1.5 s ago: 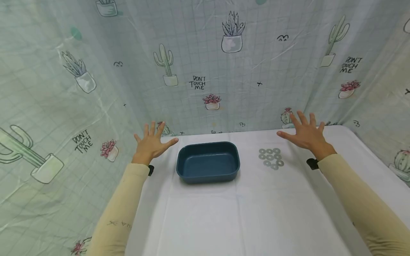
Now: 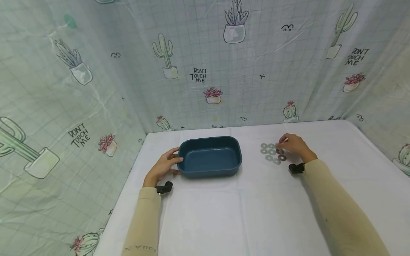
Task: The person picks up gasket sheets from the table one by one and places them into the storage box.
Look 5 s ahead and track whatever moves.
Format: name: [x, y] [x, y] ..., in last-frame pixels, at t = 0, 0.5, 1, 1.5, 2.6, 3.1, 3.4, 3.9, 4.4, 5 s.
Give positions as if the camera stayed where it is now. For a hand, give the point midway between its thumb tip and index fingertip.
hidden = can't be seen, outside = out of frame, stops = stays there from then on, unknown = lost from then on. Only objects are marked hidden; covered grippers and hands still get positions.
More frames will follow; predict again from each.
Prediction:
silver metal washer: [278, 146] [278, 146] [278, 145] [278, 145] [277, 132] [261, 129] [251, 131] [233, 132] [217, 134] [205, 137]
right hand: [279, 145] [280, 146] [279, 146] [280, 145] [278, 129] [264, 128] [253, 129] [235, 131] [218, 134] [206, 135]

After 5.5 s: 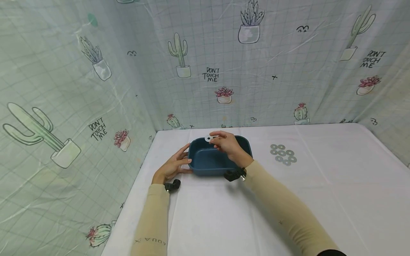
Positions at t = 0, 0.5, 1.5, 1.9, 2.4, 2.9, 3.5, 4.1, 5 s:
silver metal washer: [209, 139] [204, 140] [203, 148] [204, 153] stops
right hand: [209, 137] [205, 139] [202, 148] [204, 152] [204, 151] [213, 138] [275, 134] [288, 150] [290, 154]

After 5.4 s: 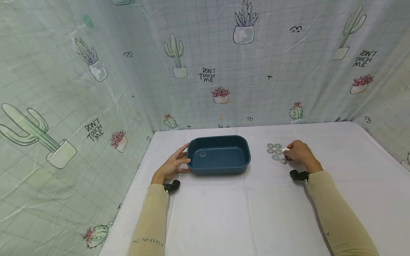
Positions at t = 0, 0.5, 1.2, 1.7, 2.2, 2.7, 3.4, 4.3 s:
silver metal washer: [286, 151] [286, 150] [286, 147] [285, 142] [281, 137] [275, 135] [261, 135] [241, 141]
right hand: [287, 152] [285, 150] [286, 145] [285, 141] [281, 136] [275, 134] [262, 134] [241, 140]

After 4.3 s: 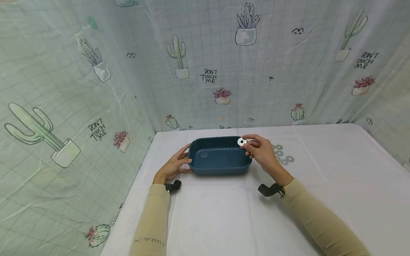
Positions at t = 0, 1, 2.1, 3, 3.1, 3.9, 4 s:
silver metal washer: [242, 142] [219, 138] [210, 142] [212, 152] stops
right hand: [242, 141] [219, 137] [210, 142] [211, 151] [211, 152] [210, 145] [210, 142]

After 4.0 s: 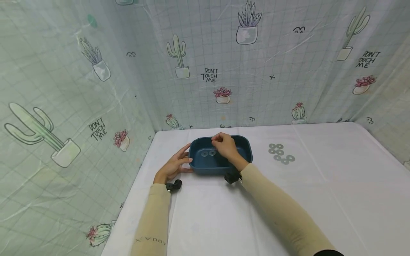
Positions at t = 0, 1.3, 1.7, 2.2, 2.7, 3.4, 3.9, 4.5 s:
silver metal washer: [290, 158] [290, 158] [291, 158] [291, 157] [292, 155] [292, 145] [286, 138] [275, 138]
right hand: [211, 141] [290, 155] [289, 159] [290, 158] [291, 157] [290, 145] [286, 138] [274, 137]

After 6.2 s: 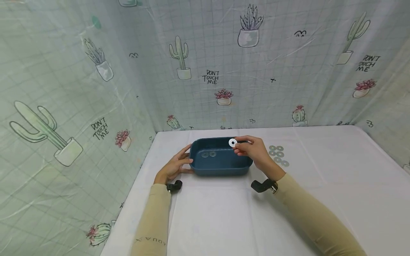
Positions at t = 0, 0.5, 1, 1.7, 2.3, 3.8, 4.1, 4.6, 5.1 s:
silver metal washer: [233, 142] [223, 143] [219, 146] [221, 152] stops
right hand: [234, 142] [225, 143] [221, 145] [222, 152] [221, 148] [283, 161] stops

